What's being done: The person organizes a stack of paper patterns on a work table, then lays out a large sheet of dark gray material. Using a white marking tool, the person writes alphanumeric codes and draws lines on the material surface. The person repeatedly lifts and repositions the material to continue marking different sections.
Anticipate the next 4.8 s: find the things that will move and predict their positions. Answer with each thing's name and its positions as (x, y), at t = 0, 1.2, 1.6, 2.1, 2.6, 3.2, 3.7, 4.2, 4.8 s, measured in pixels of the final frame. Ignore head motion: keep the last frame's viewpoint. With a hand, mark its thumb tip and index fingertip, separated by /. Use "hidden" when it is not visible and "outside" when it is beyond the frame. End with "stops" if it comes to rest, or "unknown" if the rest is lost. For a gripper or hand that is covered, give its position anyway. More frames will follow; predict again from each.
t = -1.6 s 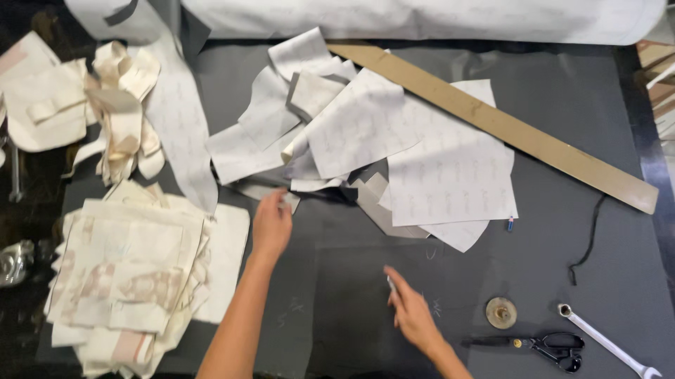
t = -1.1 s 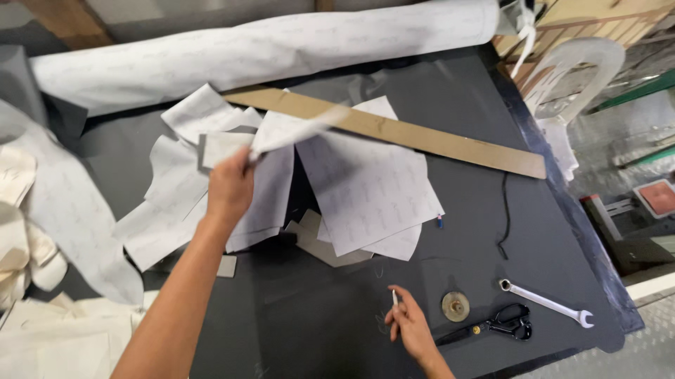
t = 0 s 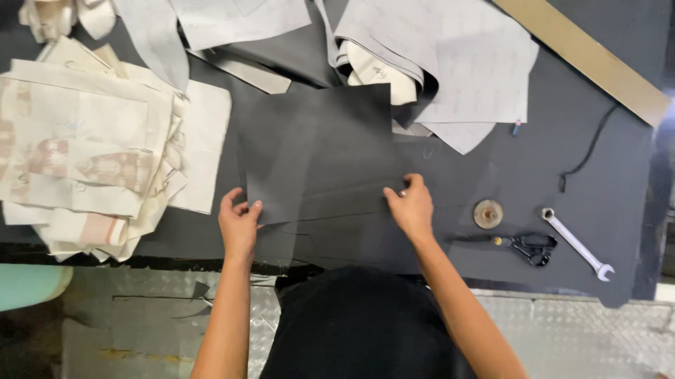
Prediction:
white marking tool: (403, 194) hidden (424, 216) (451, 267) (415, 233) (404, 202) (396, 199) (401, 206) (373, 144)
dark gray leather piece with white backing: (319, 153) (293, 176) (326, 145) (343, 165) (323, 160) (307, 174) (311, 166) (301, 166) (303, 150)
left hand: (258, 202)/(242, 188) (218, 202)/(221, 182) (209, 143)/(228, 120) (163, 147)/(161, 156) (250, 106)/(252, 91) (242, 202)/(220, 182) (259, 149)/(244, 121) (235, 215)/(229, 200) (271, 181)/(245, 146)
right hand: (389, 189)/(408, 179) (367, 152)/(373, 144) (399, 212)/(408, 203) (430, 262)/(428, 248) (399, 229)/(403, 220) (390, 201)/(399, 188) (380, 197)/(387, 193) (386, 199)/(396, 186) (358, 145)/(367, 143)

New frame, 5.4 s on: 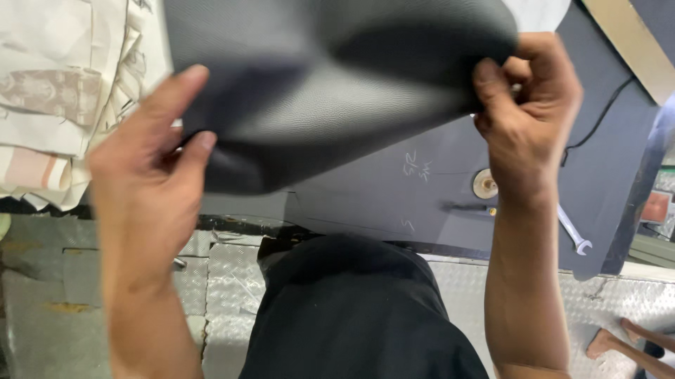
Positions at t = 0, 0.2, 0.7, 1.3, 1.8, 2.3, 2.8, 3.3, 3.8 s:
white marking tool: (405, 115) (410, 120) (421, 131) hidden hidden hidden hidden (355, 167) (330, 135)
dark gray leather piece with white backing: (327, 74) (339, 74) (332, 90) (328, 76) stops
left hand: (210, 139)/(191, 71) (195, 144)/(143, 55) (276, 157)/(258, 101) (329, 160)/(345, 108) (327, 176)/(346, 119) (327, 172)/(346, 111) (327, 174)/(346, 113) (326, 169)/(338, 99) (325, 171)/(335, 99)
right hand: (481, 56)/(489, 57) (529, 50)/(528, 51) (397, 130)/(411, 104) (350, 183)/(351, 146) (337, 189)/(338, 158) (342, 190)/(343, 161) (343, 180)/(349, 146) (353, 172)/(351, 154) (334, 141)/(335, 137)

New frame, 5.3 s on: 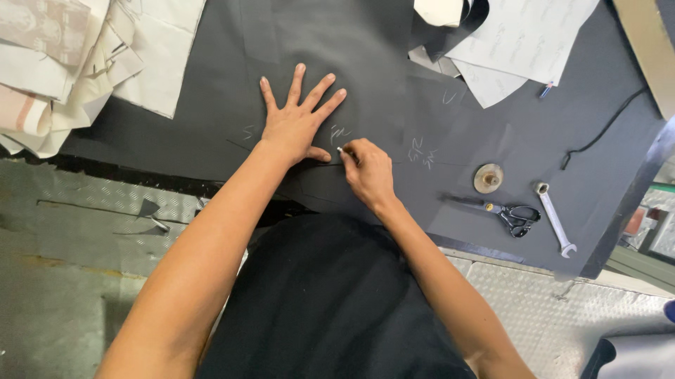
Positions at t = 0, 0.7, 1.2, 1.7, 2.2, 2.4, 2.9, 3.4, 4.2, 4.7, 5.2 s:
white marking tool: (341, 151) hidden hidden (463, 159) (471, 170) (465, 168) hidden hidden hidden (424, 166) (366, 120)
dark gray leather piece with white backing: (327, 63) (327, 63) (335, 96) (330, 194) stops
dark gray leather piece with white backing: hidden hidden outside outside outside outside (355, 61) (344, 70) (346, 63) (320, 124) (280, 112)
left hand: (324, 165)/(343, 93) (262, 99)/(247, 64) (284, 85)/(275, 83) outside outside outside (284, 83)/(256, 48) (261, 63)/(229, 41) outside (259, 58)/(255, 27) (228, 96)/(209, 71)
right hand: (343, 155)/(346, 152) (422, 127)/(419, 121) (400, 132)/(414, 131) (451, 157)/(448, 159) (464, 164)/(461, 166) (457, 168)/(454, 169) (445, 159)/(438, 149) (447, 98)/(447, 100) (404, 175)/(410, 147) (410, 155)/(418, 143) (353, 117)/(362, 116)

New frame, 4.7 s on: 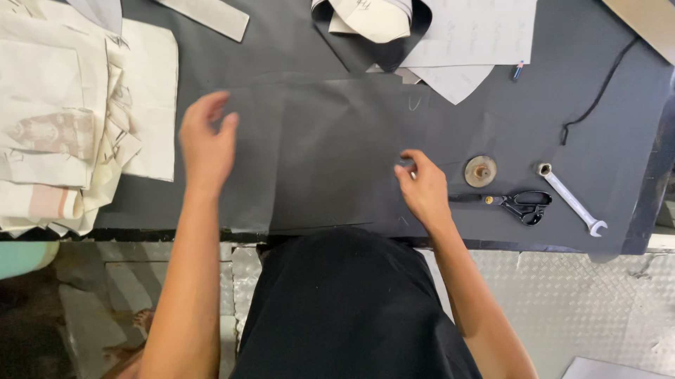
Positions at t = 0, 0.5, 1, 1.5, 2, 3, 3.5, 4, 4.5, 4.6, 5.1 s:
white marking tool: (412, 174) (348, 142) hidden hidden hidden hidden hidden (364, 165) (342, 157) (350, 156) (356, 148)
dark gray leather piece with white backing: (311, 153) (275, 149) (347, 112) stops
left hand: (234, 119)/(224, 95) (221, 153)/(201, 136) (321, 177)/(332, 140) (335, 193)/(349, 136) (339, 195)/(353, 139) (373, 200)/(398, 151) (368, 201)/(387, 139) (341, 184)/(351, 129) (337, 184)/(348, 126) stops
right hand: (395, 166)/(402, 152) (335, 142)/(344, 139) (388, 144)/(392, 121) (354, 200)/(341, 170) (368, 200)/(354, 174) (411, 210)/(401, 181) (418, 193)/(418, 166) (367, 175)/(367, 169) (348, 161)/(346, 156) (351, 165)/(348, 161) (360, 154)/(357, 150)

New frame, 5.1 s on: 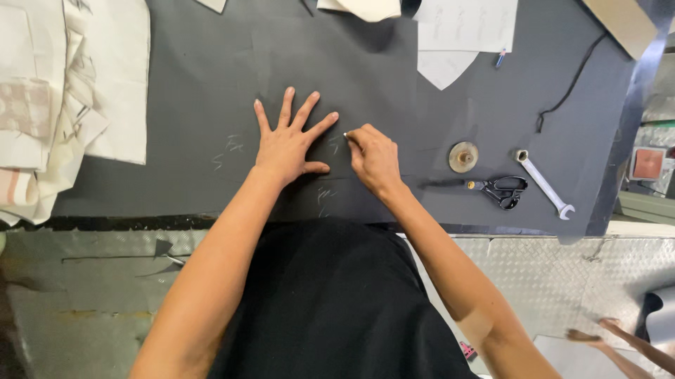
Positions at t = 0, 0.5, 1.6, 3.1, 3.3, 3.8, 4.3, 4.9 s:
white marking tool: (346, 135) (348, 157) (353, 167) (427, 159) (444, 153) (446, 148) (436, 133) (453, 103)
dark gray leather piece with white backing: (334, 97) (334, 97) (334, 97) (334, 137) (339, 141) (382, 149) stops
left hand: (325, 175)/(336, 114) (325, 173)/(337, 110) (323, 176)/(338, 110) (271, 152)/(245, 131) (271, 165)/(229, 136) (263, 134)/(240, 104) outside outside
right hand: (349, 141)/(347, 136) (351, 164)/(350, 158) (357, 169)/(355, 167) (398, 171)/(422, 156) (390, 171)/(428, 155) (420, 153)/(435, 143) (429, 147)/(424, 138) (440, 111)/(435, 99)

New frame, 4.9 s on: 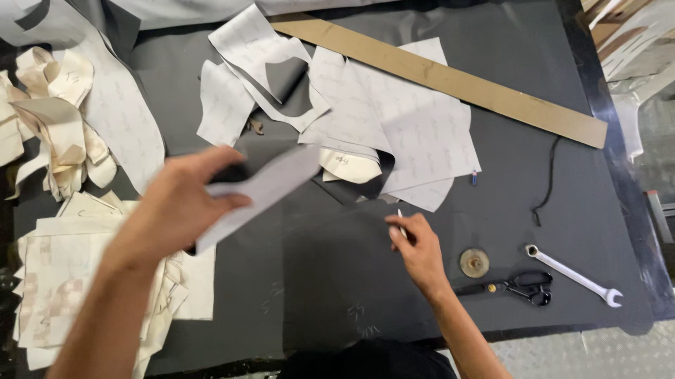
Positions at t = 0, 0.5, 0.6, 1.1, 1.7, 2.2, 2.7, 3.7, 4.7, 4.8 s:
white marking tool: (402, 223) (410, 228) (407, 228) hidden hidden (409, 256) (408, 252) (385, 324) (368, 323) (371, 326)
smaller dark gray leather piece with white backing: (253, 195) (280, 246) (270, 236) (255, 242) (302, 243) (329, 259) (340, 249) (312, 224) stops
left hand: (249, 198)/(243, 166) (218, 222)/(209, 224) (200, 237)/(189, 231) (206, 258)/(186, 253) (260, 305)/(251, 311) (294, 279)/(277, 257) (273, 245)/(266, 240) (338, 315)/(346, 284) (349, 332)/(368, 291) (349, 333)/(368, 291)
right hand: (394, 231)/(389, 223) (399, 232)/(395, 225) (398, 237)/(393, 233) (321, 244)/(333, 234) (356, 199)/(365, 191) (404, 255)/(400, 243) (393, 253)/(404, 242) (385, 319)/(382, 313) (372, 327)/(375, 327) (373, 327)/(377, 327)

